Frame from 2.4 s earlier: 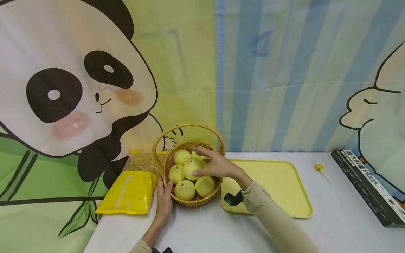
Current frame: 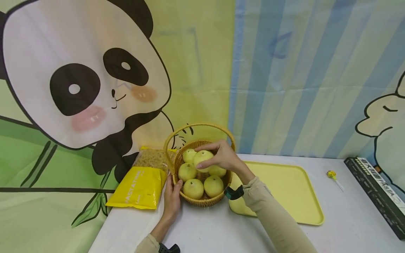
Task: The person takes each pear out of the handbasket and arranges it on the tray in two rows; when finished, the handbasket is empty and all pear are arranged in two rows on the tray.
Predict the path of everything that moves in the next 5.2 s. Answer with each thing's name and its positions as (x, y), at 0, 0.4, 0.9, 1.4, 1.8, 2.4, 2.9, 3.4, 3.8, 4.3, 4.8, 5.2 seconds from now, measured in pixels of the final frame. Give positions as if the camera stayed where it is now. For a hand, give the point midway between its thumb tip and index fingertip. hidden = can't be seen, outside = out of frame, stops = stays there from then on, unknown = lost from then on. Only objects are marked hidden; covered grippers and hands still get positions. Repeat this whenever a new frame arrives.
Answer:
pale yellow pear: (204, 160) (213, 162) (230, 166) (243, 163) (248, 160) (244, 163) stops
right hand: (194, 160) (205, 162) (223, 165) (237, 160) (240, 156) (237, 157) (237, 157) (237, 158) (237, 159) (240, 153) (236, 156) (213, 165)

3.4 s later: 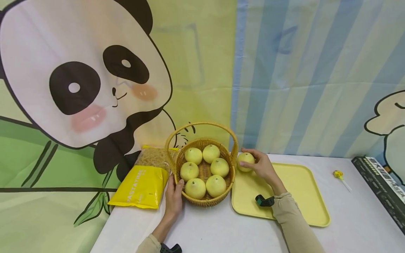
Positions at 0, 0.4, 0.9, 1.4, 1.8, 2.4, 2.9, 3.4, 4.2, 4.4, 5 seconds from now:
right hand: (240, 157) (240, 159) (243, 153) (239, 155) (215, 165) (194, 161) (188, 174) (186, 171) (185, 169) (184, 170) (182, 172)

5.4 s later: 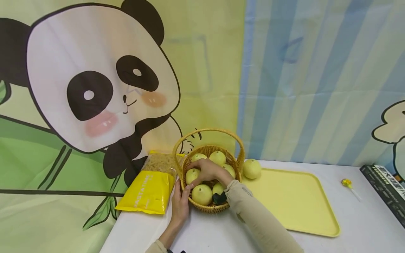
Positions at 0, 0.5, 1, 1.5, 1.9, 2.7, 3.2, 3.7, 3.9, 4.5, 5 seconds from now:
pale yellow pear: (194, 177) (193, 176) (194, 171) (203, 172) (218, 180) (251, 172) (265, 168) (273, 167) (273, 168) stops
right hand: (186, 179) (185, 178) (187, 170) (195, 171) (211, 178) (247, 169) (259, 164) (267, 163) stops

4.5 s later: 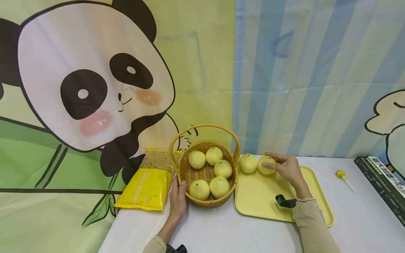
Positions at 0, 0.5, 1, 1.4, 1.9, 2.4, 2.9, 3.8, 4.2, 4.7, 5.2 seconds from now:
right hand: (264, 159) (264, 159) (264, 160) (263, 160) (262, 153) (246, 158) (216, 169) (195, 174) (193, 182) (188, 180) (184, 181)

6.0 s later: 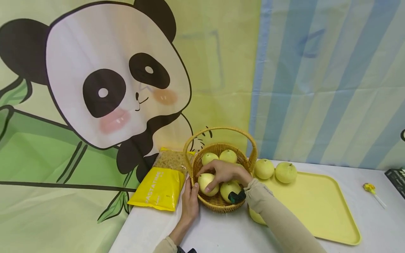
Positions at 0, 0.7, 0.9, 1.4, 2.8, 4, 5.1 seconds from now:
pale yellow pear: (208, 184) (214, 169) (221, 171) (243, 174) (312, 164) (309, 176) (308, 176)
right hand: (199, 184) (207, 168) (214, 169) (239, 171) (312, 160) (308, 171) (309, 163)

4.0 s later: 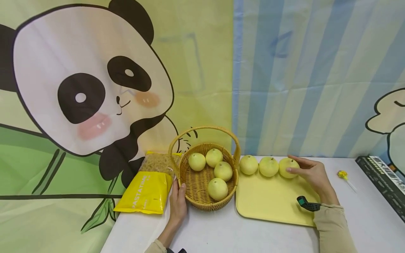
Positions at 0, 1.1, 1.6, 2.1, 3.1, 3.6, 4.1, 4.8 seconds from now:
pale yellow pear: (218, 189) (218, 189) (218, 189) (218, 189) (218, 189) (218, 189) (215, 192) (203, 194)
right hand: (289, 163) (288, 156) (279, 152) (241, 166) (201, 175) (200, 181) (200, 186) (194, 197)

